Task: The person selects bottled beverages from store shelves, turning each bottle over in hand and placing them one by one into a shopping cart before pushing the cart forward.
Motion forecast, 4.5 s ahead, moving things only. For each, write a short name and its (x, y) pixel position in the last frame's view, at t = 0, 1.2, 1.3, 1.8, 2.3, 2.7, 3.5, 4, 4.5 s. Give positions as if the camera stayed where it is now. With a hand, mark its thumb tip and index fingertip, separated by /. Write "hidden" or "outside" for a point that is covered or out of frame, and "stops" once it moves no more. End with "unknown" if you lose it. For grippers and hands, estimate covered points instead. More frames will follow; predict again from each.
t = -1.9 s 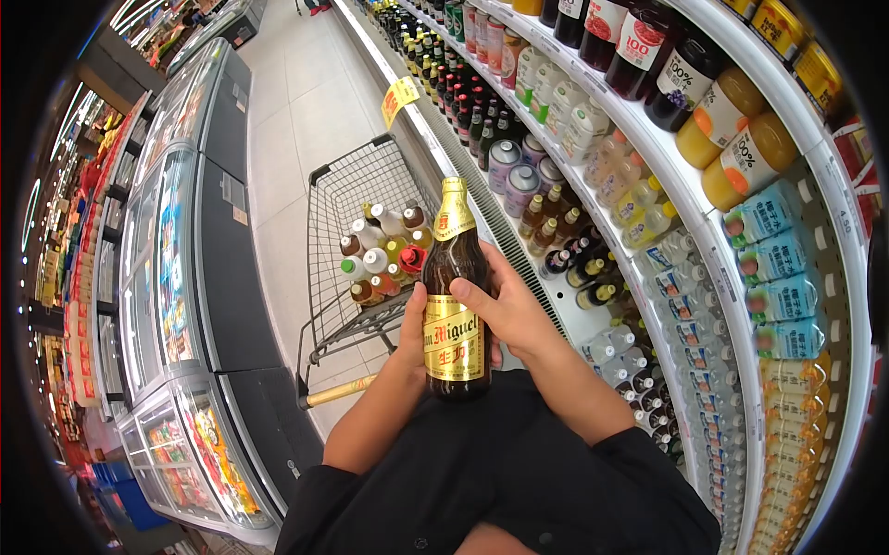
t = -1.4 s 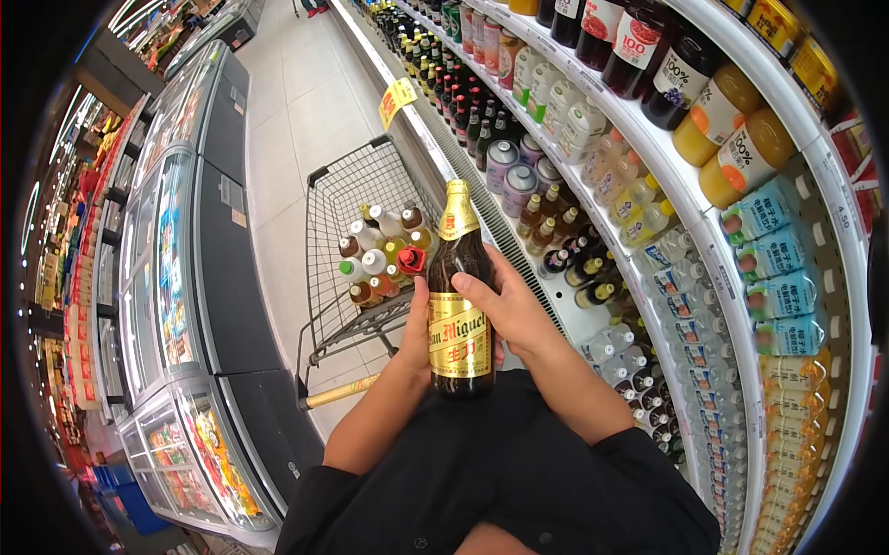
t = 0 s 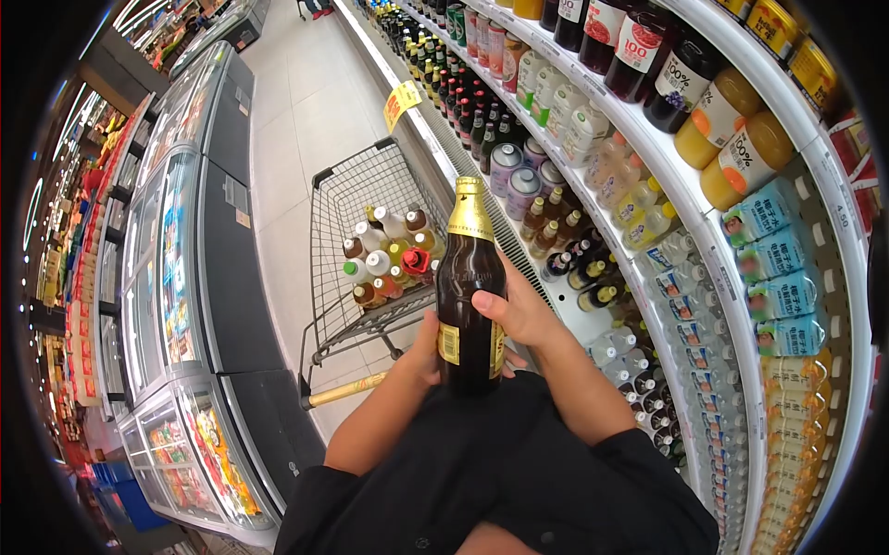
brown San Miguel beer bottle with gold label: (471, 294) (482, 270) (487, 271) (495, 289) (475, 271) (447, 292) (369, 284) (302, 201) (313, 202)
wire shopping cart with yellow handle: (381, 266) (381, 266) (381, 266) (381, 266) (381, 266) (381, 266) (381, 266) (377, 248) (370, 242)
left hand: (415, 303)/(508, 313) (502, 330)/(451, 272) (502, 331)/(449, 272) (495, 362)/(485, 276) (496, 335)/(451, 276) (441, 342)/(399, 273) (367, 302)/(355, 281) (284, 197)/(278, 197) (305, 195)/(299, 197)
right hand: (469, 297)/(461, 249) (465, 263)/(479, 233) (465, 259)/(480, 238) (517, 263)/(484, 226) (457, 271)/(467, 231) (427, 322)/(438, 261) (380, 344)/(374, 258) (460, 327)/(464, 316) (446, 325)/(454, 325)

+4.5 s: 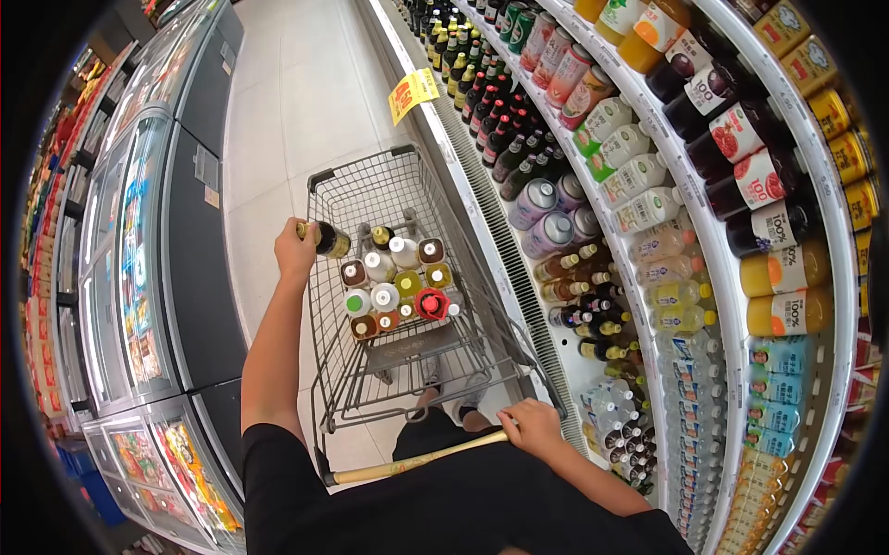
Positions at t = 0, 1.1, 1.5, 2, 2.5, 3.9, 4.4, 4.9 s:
brown San Miguel beer bottle with gold label: (326, 239) (359, 241) (359, 237) (336, 175) stops
wire shopping cart with yellow handle: (396, 296) (401, 274) (398, 270) (397, 266) (397, 264) (377, 218) (378, 210) (384, 206)
left hand: (314, 224)/(304, 224) (358, 237)/(352, 230) (355, 234)/(346, 225) (359, 315)/(353, 290) (376, 376)/(362, 353) (353, 280)/(347, 291) (353, 270)/(348, 281) (352, 265)/(352, 271)
right hand: (500, 418)/(506, 415) (491, 409)/(499, 409) (487, 405)/(495, 405) (487, 400)/(500, 408) (482, 386)/(493, 396) (468, 280)/(478, 291) (465, 267)/(474, 277) (554, 257)/(563, 253)

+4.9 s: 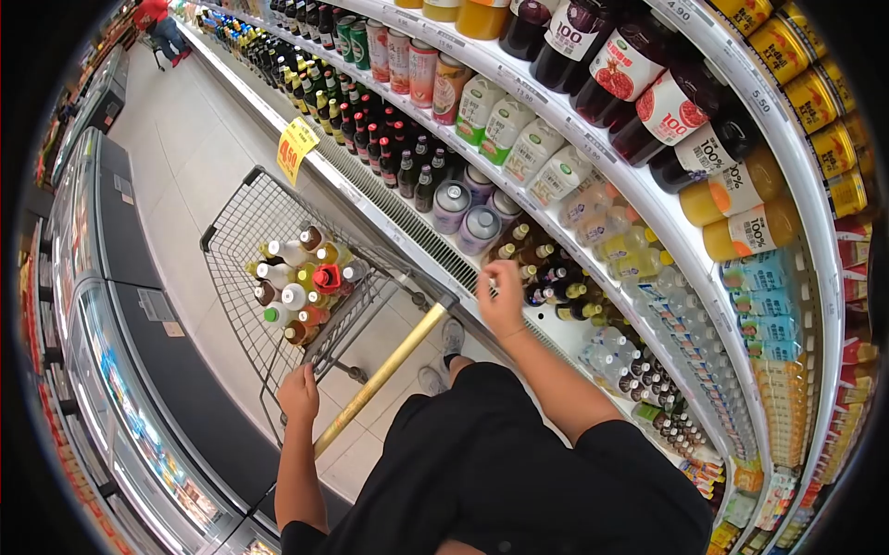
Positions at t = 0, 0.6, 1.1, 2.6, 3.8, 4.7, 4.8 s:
wire shopping cart with yellow handle: (308, 291) (317, 280) (319, 276) (315, 280) stops
white NFC birch sap bottle: (557, 178) (557, 178) (557, 178) (559, 178) (481, 249) (465, 228) (468, 228)
left hand: (308, 367)/(311, 368) (307, 364)/(310, 364) (307, 365)/(311, 364) (307, 363)/(308, 370) (496, 298)/(469, 234) (419, 214)/(450, 202) (421, 212)/(462, 205)
right hand: (479, 279)/(486, 272) (522, 278)/(537, 261) (530, 257)/(548, 237) (554, 182)/(584, 168) (498, 259)/(504, 175) (500, 198)/(485, 166) (505, 195)/(490, 161)

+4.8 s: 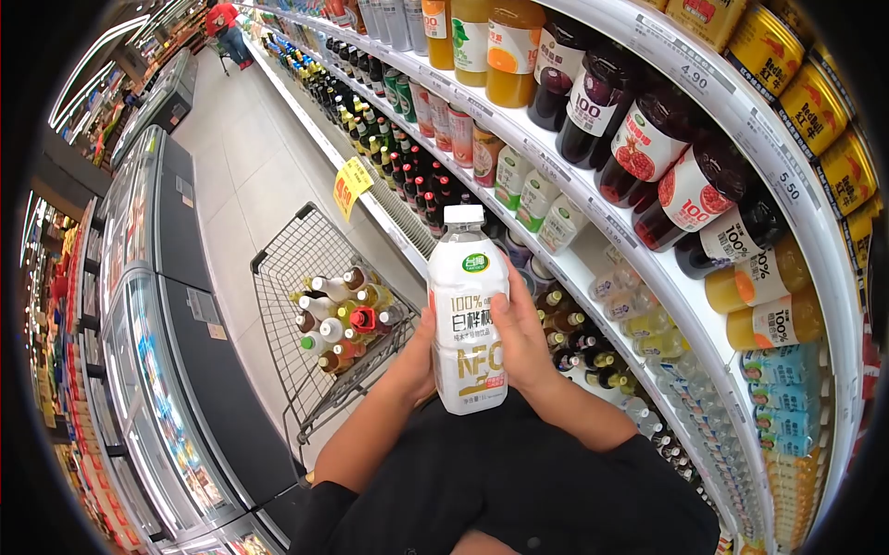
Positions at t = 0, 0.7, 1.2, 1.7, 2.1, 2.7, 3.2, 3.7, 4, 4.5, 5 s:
white NFC birch sap bottle: (468, 314) (457, 304) (475, 310) (475, 311) (455, 320) (450, 314) (454, 314) (454, 316) (457, 314) (445, 313) (448, 315)
left hand: (420, 299)/(469, 288) (421, 307)/(458, 293) (463, 336)/(440, 292) (426, 325)/(432, 297) (408, 328)/(462, 313) (425, 331)/(421, 297) (428, 331)/(425, 296) (431, 333)/(420, 297) (411, 322)/(428, 297) (413, 326)/(450, 307) (419, 325)/(439, 300)
right hand: (495, 294)/(493, 251) (482, 305)/(486, 264) (492, 312)/(488, 271) (505, 313)/(482, 277) (498, 312)/(457, 298) (474, 311)/(471, 272) (474, 314)/(476, 271) (459, 324)/(473, 273) (468, 322)/(477, 274) (467, 312)/(476, 269) (474, 306)/(473, 274)

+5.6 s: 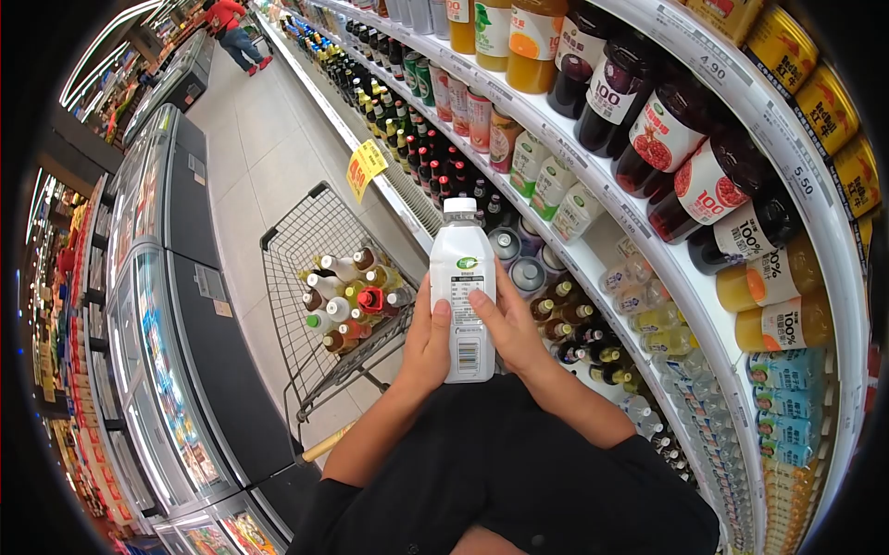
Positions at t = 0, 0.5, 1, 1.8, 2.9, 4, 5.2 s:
white NFC birch sap bottle: (463, 294) (464, 296) (461, 295) (463, 298) (457, 303) (434, 305) (336, 283)
left hand: (441, 301)/(439, 270) (444, 302)/(438, 271) (440, 303)/(434, 271) (443, 307)/(432, 275) (463, 323)/(445, 283) (420, 324)/(391, 283) (318, 307)/(305, 281)
right hand: (471, 294)/(483, 254) (473, 293)/(484, 254) (492, 281)/(478, 254) (493, 282)/(478, 258) (491, 282)/(471, 271) (421, 338)/(447, 272) (408, 366)/(401, 332)

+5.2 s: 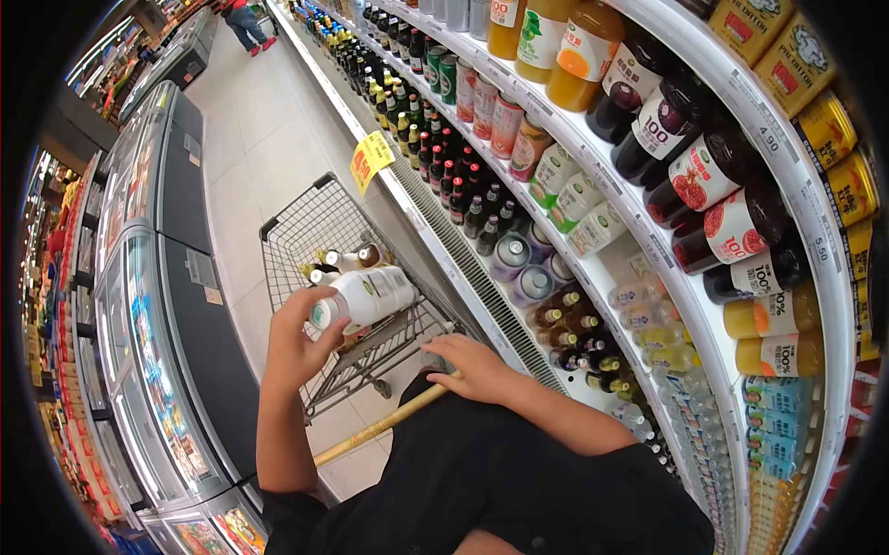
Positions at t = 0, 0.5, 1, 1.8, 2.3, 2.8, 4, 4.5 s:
wire shopping cart with yellow handle: (351, 305) (331, 297) (326, 278) (337, 260) (338, 259) (339, 262) (340, 289) (340, 289)
white NFC birch sap bottle: (367, 297) (318, 230) (326, 231) (345, 237) stops
left hand: (347, 322)/(335, 295) (311, 232)/(300, 220) (324, 228)/(316, 219) (342, 241)/(336, 231) (344, 246)/(340, 236) (339, 240)/(334, 228) unknown
right hand: (433, 380)/(427, 346) (421, 387)/(418, 370) (414, 396)/(423, 380) (411, 392)/(421, 373) stops

